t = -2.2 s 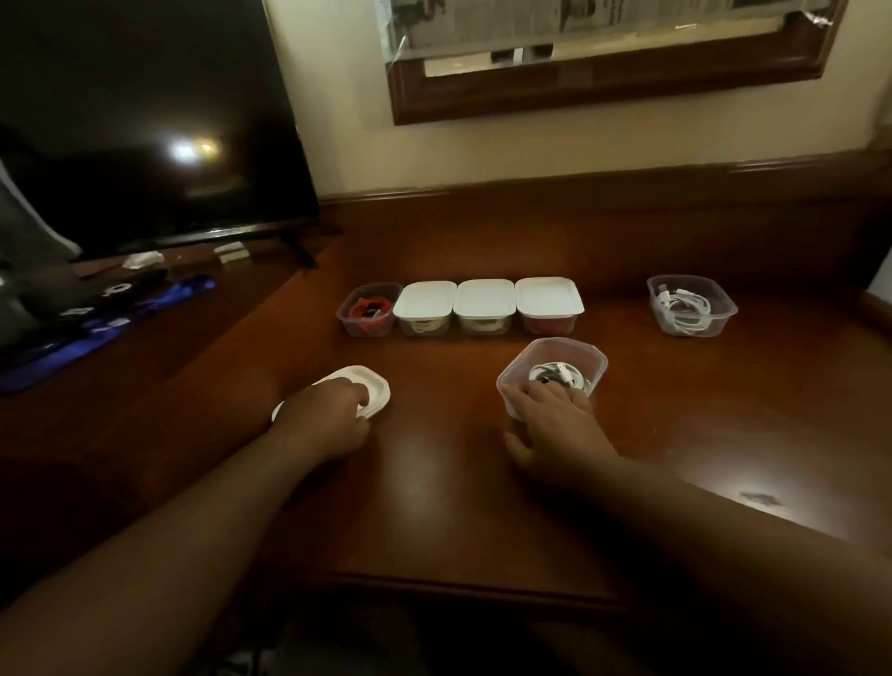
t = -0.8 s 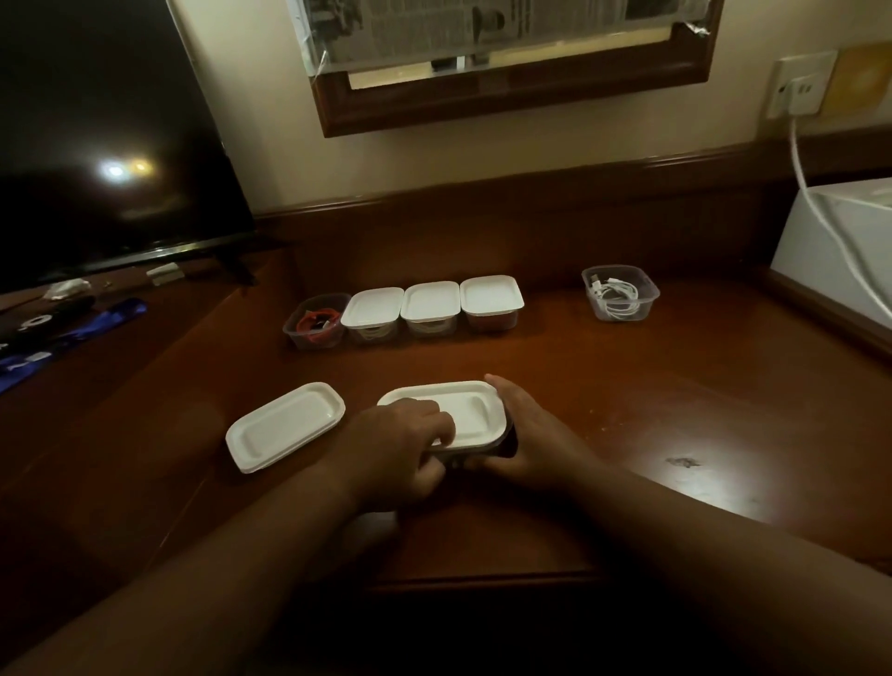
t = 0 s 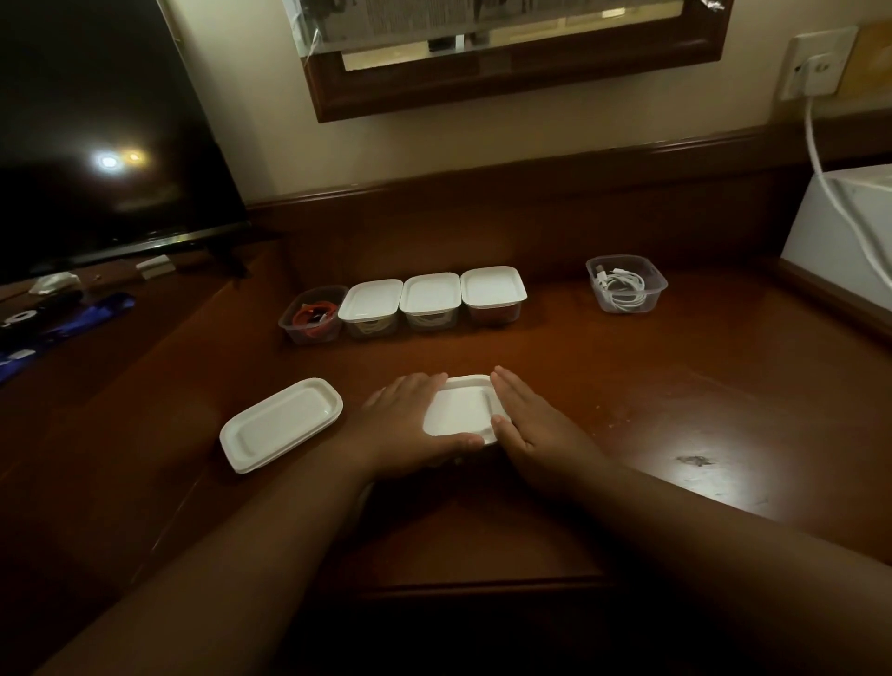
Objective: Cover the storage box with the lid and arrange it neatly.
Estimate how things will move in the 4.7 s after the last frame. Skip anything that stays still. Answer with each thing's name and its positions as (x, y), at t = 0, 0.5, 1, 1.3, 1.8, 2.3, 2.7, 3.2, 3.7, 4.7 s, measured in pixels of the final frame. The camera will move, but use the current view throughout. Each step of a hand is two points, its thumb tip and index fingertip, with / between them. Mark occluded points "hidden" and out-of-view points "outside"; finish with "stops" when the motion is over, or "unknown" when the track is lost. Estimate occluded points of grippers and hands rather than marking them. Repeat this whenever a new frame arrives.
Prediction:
clear box with black and white cables: hidden hidden (473, 431) (467, 391) (450, 365) stops
white plastic lid: (443, 410) (447, 406) (458, 399) (460, 362) (449, 338) stops
clear box with red cable: (314, 315) (314, 315) (314, 315) (314, 315) (314, 315) (314, 315) (309, 313) (297, 348) (347, 388) (495, 441)
white plastic lid: (282, 424) (282, 424) (282, 424) (282, 424) (282, 424) (269, 427) (251, 439) (250, 444) (238, 481) (464, 418)
left hand: (479, 439)/(446, 371) (485, 435)/(449, 372) (457, 447)/(464, 404) (438, 398)/(453, 365) (386, 376)/(377, 347) (316, 429)/(293, 401) (296, 438)/(271, 418) (294, 436)/(272, 417) (280, 470)/(263, 464) (465, 456)/(464, 438)
right hand: (491, 413)/(490, 368) (497, 411)/(488, 370) (513, 378)/(506, 347) (495, 356)/(508, 336) (468, 353)/(493, 317) (337, 367)/(342, 350) (330, 354)/(307, 316) (315, 382)/(301, 356) (366, 432)/(346, 402) (529, 395)/(526, 377)

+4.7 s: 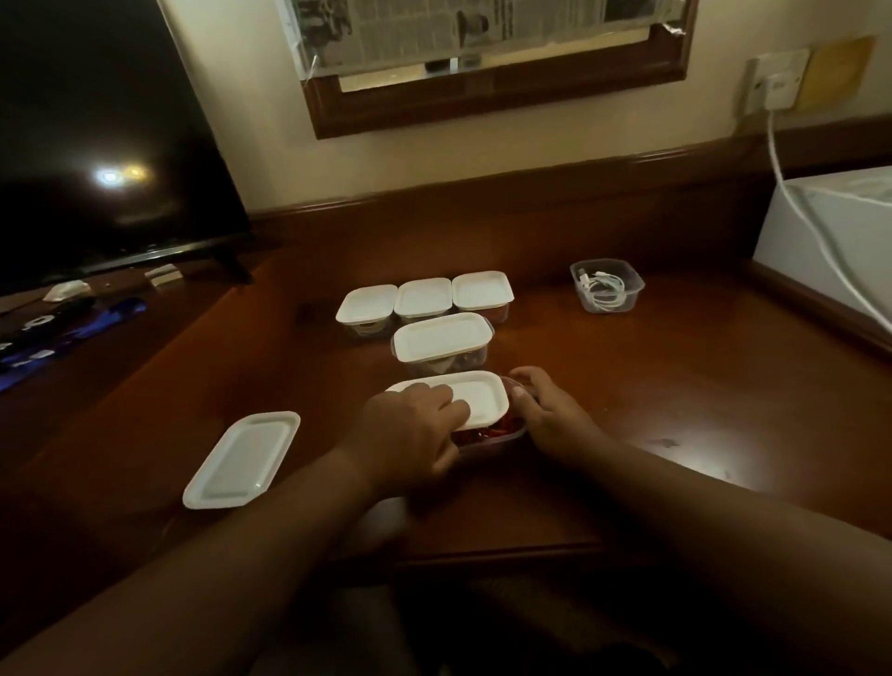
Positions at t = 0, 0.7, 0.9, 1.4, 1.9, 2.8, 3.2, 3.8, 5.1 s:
clear box with red cable: (481, 429) hidden hidden hidden (442, 441) (316, 344) (319, 330) stops
white plastic lid: (449, 401) (470, 406) (469, 407) (470, 405) (418, 415) (309, 322) (314, 309) stops
clear box with white cable: (606, 284) (606, 284) (606, 284) (606, 284) (606, 284) (606, 284) (606, 284) (609, 283) (501, 405)
white plastic lid: (243, 459) (243, 459) (243, 459) (243, 459) (243, 459) (243, 459) (243, 459) (243, 459) (257, 442)
left hand: (452, 439)/(452, 424) (502, 438)/(469, 366) (502, 443)/(469, 372) (505, 438)/(463, 373) (429, 473)/(438, 394) (328, 348)/(314, 320) (336, 340)/(320, 307) (330, 378)/(318, 376) (289, 460)/(285, 448)
right hand: (512, 385)/(510, 370) (508, 404)/(501, 365) (508, 402)/(504, 367) (512, 397)/(497, 365) (456, 377)/(462, 363) (415, 377)/(411, 346) (415, 374)/(409, 342) (571, 323)/(586, 284) (485, 484)/(477, 428)

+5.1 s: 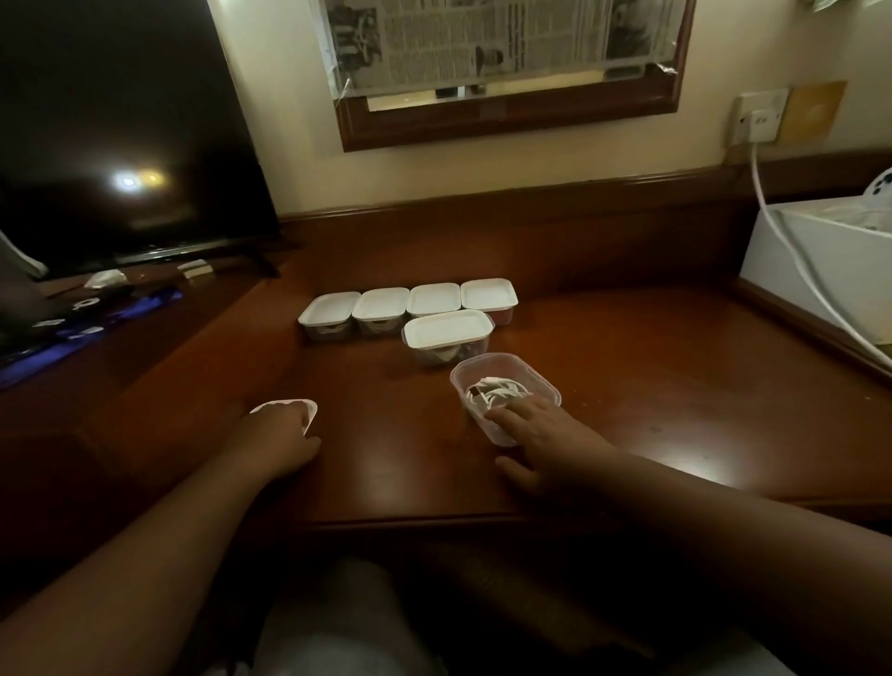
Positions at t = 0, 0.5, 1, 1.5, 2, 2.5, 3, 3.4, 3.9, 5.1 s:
clear box with white cable: (505, 396) (488, 406) (461, 417) (461, 411) (471, 414) (473, 418) (472, 409) (466, 418) stops
white plastic lid: (283, 417) (281, 417) (435, 371) (433, 368) (449, 369) (458, 375) (462, 379) (458, 383) (458, 385) (451, 392)
left hand: (311, 435)/(307, 425) (298, 437)/(305, 411) (411, 399)/(426, 382) (417, 390)/(429, 378) (438, 409)/(450, 398) (464, 417)/(455, 405) (460, 419)/(447, 409) (474, 408)/(459, 401) (480, 413)/(460, 352) (465, 421)/(463, 371)
right hand: (491, 455)/(484, 409) (499, 444)/(517, 398) (483, 451)/(473, 374) (484, 444)/(463, 408) (486, 431)/(463, 412) (494, 424)/(475, 404) (485, 421)/(501, 366) (492, 405)/(495, 397) (491, 395)/(496, 391) (455, 380)/(475, 345)

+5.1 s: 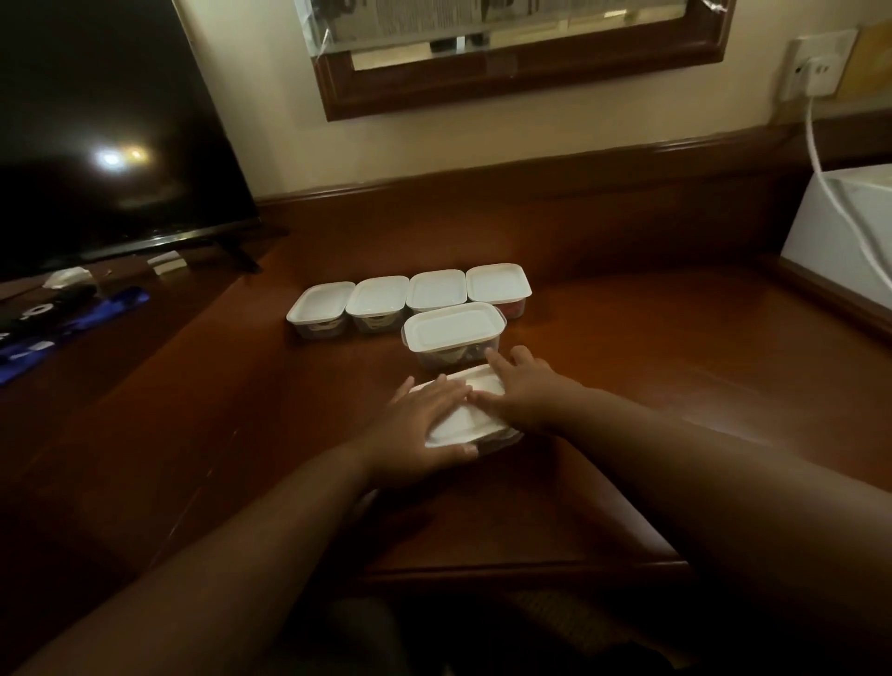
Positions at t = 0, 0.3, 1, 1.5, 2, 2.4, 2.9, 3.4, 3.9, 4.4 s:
clear box with black and white cables: (456, 351) (456, 351) (444, 347) (468, 348) (439, 335) (368, 287) (370, 293) stops
white plastic lid: (453, 326) (453, 326) (454, 326) (458, 329) (455, 316) (369, 264) (371, 273) stops
clear box with white cable: (478, 438) (457, 476) (326, 342) (319, 299) stops
white plastic lid: (460, 408) (455, 422) (317, 311) (315, 280) stops
white-lidded box with reddish contents: (498, 289) (498, 289) (498, 289) (498, 289) (498, 289) (498, 289) (498, 289) (497, 286) (500, 288) (442, 269)
left hand: (478, 449)/(473, 383) (459, 490)/(466, 424) (336, 340)/(347, 318) (311, 305)/(325, 288) (370, 366)/(364, 358) (378, 365)/(353, 341) stops
right hand: (465, 394)/(485, 348) (446, 382)/(470, 375) (410, 364)/(428, 331) (439, 354)/(423, 335) (415, 329)/(424, 319) (379, 283)/(385, 280) (391, 296)/(391, 289) (474, 321)/(487, 285) (513, 305)/(510, 300) (461, 286)/(449, 275)

